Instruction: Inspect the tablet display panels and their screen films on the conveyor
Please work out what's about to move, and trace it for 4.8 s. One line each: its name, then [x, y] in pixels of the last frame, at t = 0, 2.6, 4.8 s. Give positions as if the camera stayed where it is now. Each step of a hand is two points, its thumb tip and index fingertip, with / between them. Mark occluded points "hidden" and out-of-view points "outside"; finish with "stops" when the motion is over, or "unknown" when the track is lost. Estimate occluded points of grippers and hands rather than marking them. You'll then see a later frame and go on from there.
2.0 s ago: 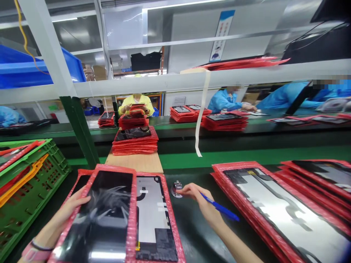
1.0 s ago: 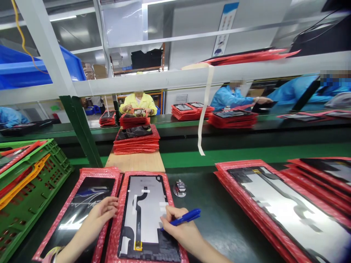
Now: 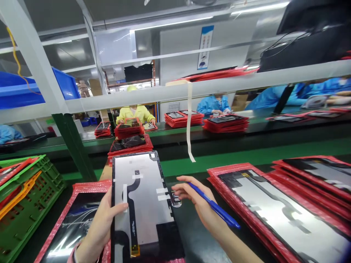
blue pen: [214, 205] [189, 210] [198, 218]
tablet display panel: [143, 208] [123, 173] [128, 194]
left hand: [131, 202]/[126, 183] [95, 185]/[96, 184] [88, 187]/[92, 190]
right hand: [181, 182]/[176, 182] [157, 199]/[158, 165] [161, 203]/[157, 212]

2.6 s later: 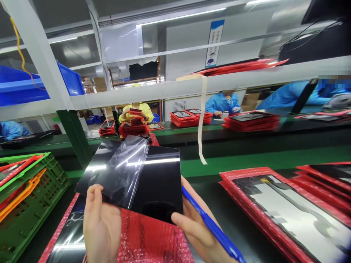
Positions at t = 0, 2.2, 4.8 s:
blue pen: [211, 224] [224, 235] [224, 202]
tablet display panel: [134, 179] [137, 204] [168, 216]
left hand: [99, 187]/[101, 186] [92, 190]/[96, 193] unknown
right hand: [171, 209]/[170, 167] [177, 214]/[170, 222] [191, 183]/[201, 179]

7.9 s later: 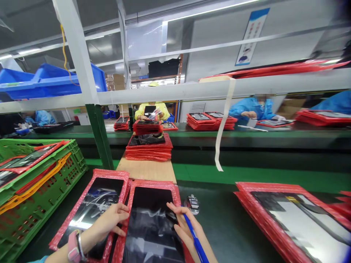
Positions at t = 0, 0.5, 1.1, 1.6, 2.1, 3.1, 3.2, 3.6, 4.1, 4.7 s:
blue pen: [195, 237] [197, 238] [203, 239] [208, 225] [211, 220] [191, 231] [193, 227] [205, 222] [254, 217] [231, 201]
tablet display panel: [152, 228] [152, 236] [153, 233] [95, 206] [95, 205] [95, 201] stops
red bubble-wrap sleeve: [152, 226] [151, 231] [151, 227] [96, 205] [95, 204] [95, 200] stops
tablet display panel: hidden hidden hidden [158, 222] [158, 222] [158, 222] [158, 222] [161, 221] [165, 187] [162, 189]
left hand: [134, 216]/[130, 213] [135, 209]/[129, 205] [142, 204]/[139, 195] [96, 187]/[98, 176] unknown
right hand: [171, 225]/[174, 217] [174, 221]/[176, 215] [180, 219]/[178, 213] [206, 215]/[190, 200] [202, 210]/[193, 200] [169, 223]/[182, 238] [171, 218]/[182, 233] [188, 204]/[175, 216] [208, 188]/[194, 181] [183, 182]/[199, 196]

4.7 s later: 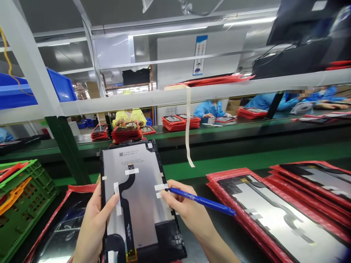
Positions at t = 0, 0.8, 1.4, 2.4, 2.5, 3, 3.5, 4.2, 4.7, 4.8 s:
blue pen: [200, 200] [204, 204] [194, 203] [148, 238] [146, 237] [144, 239] [146, 238] [202, 199] [194, 204] [200, 205]
tablet display panel: [140, 202] [140, 203] [144, 203] [129, 194] [128, 194] [127, 194] [126, 192] [154, 198] [150, 201] [153, 202]
left hand: [120, 191]/[110, 172] [120, 190]/[115, 174] [125, 194]/[118, 175] [114, 188]/[106, 172] [114, 188]/[106, 172] [113, 188]/[104, 175] [113, 189]/[102, 176] [133, 214]/[145, 204] [146, 243]/[153, 245] [128, 217]/[133, 219]
right hand: [158, 190]/[175, 202] [166, 195]/[169, 206] [159, 191]/[156, 186] [142, 249]/[141, 260] [141, 248]/[137, 258] [145, 246]/[130, 251] [149, 241]/[133, 243] [192, 187]/[160, 183] [178, 202]/[169, 199] [186, 204]/[174, 198]

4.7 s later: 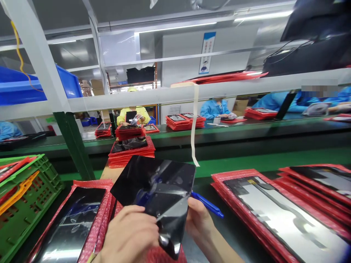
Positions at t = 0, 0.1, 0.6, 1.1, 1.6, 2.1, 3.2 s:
blue pen: [202, 201] [208, 203] [217, 203] [201, 221] [204, 225] [223, 221] [177, 222]
tablet display panel: [156, 197] [160, 197] [149, 190] [127, 178] [129, 182] [126, 199] [129, 209]
left hand: [153, 237]/[160, 240] [135, 211]/[140, 214] [101, 185]/[101, 186] [77, 190]/[78, 190] [79, 181]/[80, 180] [76, 182]/[76, 179] [87, 194]/[95, 198]
right hand: [185, 199]/[175, 196] [193, 201]/[181, 194] [194, 188]/[181, 181] [173, 218]/[170, 174] [170, 229]/[157, 185] [174, 214]/[172, 220] [149, 252]/[157, 180]

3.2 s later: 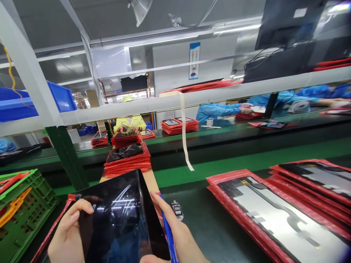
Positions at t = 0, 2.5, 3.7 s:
blue pen: [168, 232] [198, 203] [189, 199]
tablet display panel: [120, 223] [150, 230] [153, 238]
left hand: [77, 211]/[86, 214] [133, 242]/[119, 205] [112, 198]/[119, 188]
right hand: outside/[147, 190] [168, 191]/[175, 187] [163, 193]/[170, 181]

